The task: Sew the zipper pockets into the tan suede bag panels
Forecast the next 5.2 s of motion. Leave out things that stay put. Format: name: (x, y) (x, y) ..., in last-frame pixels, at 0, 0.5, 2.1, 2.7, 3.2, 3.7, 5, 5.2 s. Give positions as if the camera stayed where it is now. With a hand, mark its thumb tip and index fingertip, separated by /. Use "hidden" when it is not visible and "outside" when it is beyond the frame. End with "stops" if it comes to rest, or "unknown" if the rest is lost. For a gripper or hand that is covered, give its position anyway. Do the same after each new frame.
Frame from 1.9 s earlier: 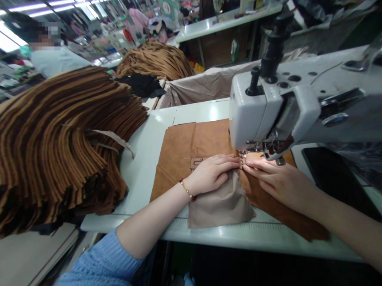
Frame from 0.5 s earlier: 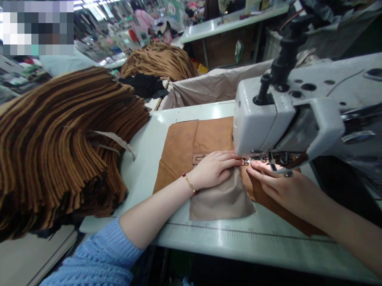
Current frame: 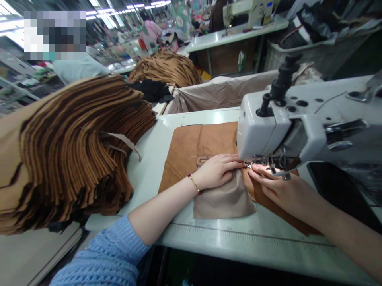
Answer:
tan suede panel with zipper pocket: (230, 161) (230, 164) (235, 241) (230, 238) (243, 223) (248, 222) (241, 216) (242, 217)
left hand: (231, 172)/(246, 167) (232, 172)/(246, 168) (253, 191)/(252, 192) (249, 196)/(239, 195) (231, 192)/(238, 173) (238, 204)/(249, 203) (215, 208)/(223, 189) (197, 210)/(203, 188)

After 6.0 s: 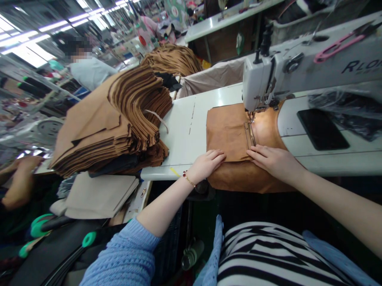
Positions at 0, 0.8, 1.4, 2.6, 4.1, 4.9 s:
tan suede panel with zipper pocket: (246, 149) (247, 150) (247, 146) (261, 158) (249, 143) (249, 151)
left hand: (223, 162)/(227, 157) (212, 176)/(219, 156) (241, 165)/(253, 161) (245, 161)/(258, 157) (249, 162)/(257, 157) (252, 143)/(257, 132)
right hand: (256, 160)/(248, 153) (268, 164)/(250, 157) (271, 166)/(251, 159) (334, 145)/(318, 157) (272, 168)/(258, 159) (272, 168)/(258, 159)

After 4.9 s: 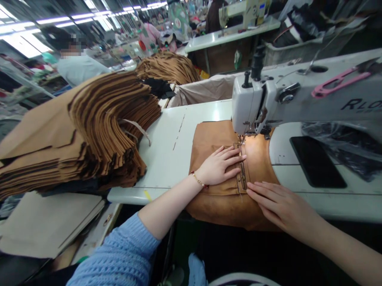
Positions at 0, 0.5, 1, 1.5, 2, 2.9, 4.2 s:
tan suede panel with zipper pocket: (238, 180) (239, 180) (236, 178) (234, 168) (233, 157) (233, 152) (234, 170)
left hand: (241, 171)/(248, 158) (239, 165)/(245, 152) (235, 163)/(244, 158) (226, 163)/(241, 160) (226, 153)/(240, 150) (224, 145)/(239, 144) (233, 162)/(243, 151)
right hand: (263, 205)/(247, 192) (262, 193)/(246, 183) (258, 180)/(244, 171) (255, 168)/(242, 160) (256, 154)/(240, 149) (257, 153)/(245, 146) (257, 165)/(247, 159)

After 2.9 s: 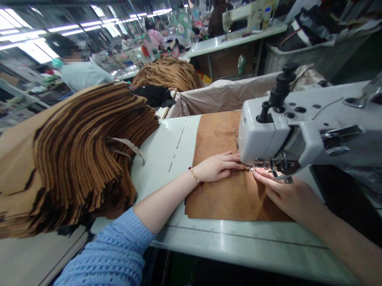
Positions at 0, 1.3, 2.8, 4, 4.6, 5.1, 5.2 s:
tan suede panel with zipper pocket: (240, 180) (242, 206) (245, 212) (252, 213) (253, 214) (244, 209) (244, 210)
pink thread snips: outside outside hidden (269, 187) (268, 188) (270, 187) (271, 186)
left hand: (229, 170)/(247, 170) (241, 196)/(253, 182) (251, 201)/(266, 196) (248, 197)/(255, 180) (249, 197)/(246, 172) (245, 182)/(245, 182) (243, 180)/(243, 182)
right hand: (270, 184)/(255, 174) (271, 201)/(258, 190) unknown

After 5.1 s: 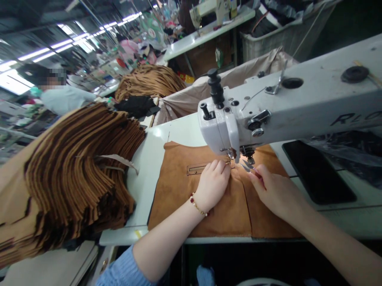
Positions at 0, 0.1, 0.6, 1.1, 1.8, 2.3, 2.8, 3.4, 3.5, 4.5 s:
pink thread snips: (252, 171) (253, 170) (250, 170) (242, 172) (240, 172) (239, 172) (274, 185) (246, 168) stops
left hand: (228, 171)/(228, 172) (226, 170)/(226, 172) (215, 177)/(225, 170) (226, 182)/(236, 177) (226, 181)/(237, 172) (225, 180)/(237, 169) (227, 180)/(236, 170) (226, 179)/(236, 171) (226, 180)/(236, 172) (230, 180)/(239, 170)
right hand: (252, 174)/(256, 178) (252, 175)/(257, 178) (252, 175)/(258, 179) (249, 175)/(254, 178) (244, 173)/(249, 175) (241, 174)/(247, 176) (276, 192)/(283, 198) (248, 170)/(254, 171) stops

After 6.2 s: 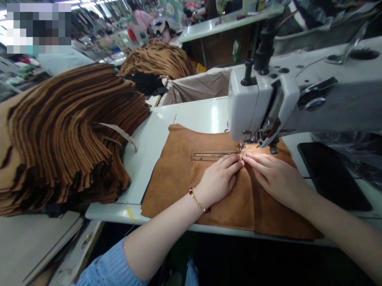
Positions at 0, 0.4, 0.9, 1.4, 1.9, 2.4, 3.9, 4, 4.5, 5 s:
tan suede panel with zipper pocket: (235, 189) (234, 189) (235, 188) (234, 185) (234, 184) (233, 182) (230, 178) (230, 178) (232, 180) (226, 170)
left hand: (235, 173)/(245, 164) (234, 171)/(244, 161) (234, 171)/(244, 161) (232, 169)/(243, 159) (231, 168)/(243, 158) (232, 166)/(242, 156) (232, 163)/(245, 162) (233, 165)/(245, 164) (234, 174)/(245, 166) (246, 210)/(253, 190)
right hand: (254, 169)/(243, 158) (253, 166)/(242, 156) (255, 167)/(244, 157) (254, 163)/(243, 154) (254, 162)/(244, 152) (253, 161)/(245, 151) (248, 186)/(236, 177) (249, 192)/(240, 188) (254, 168)/(243, 156) (252, 167)/(241, 156)

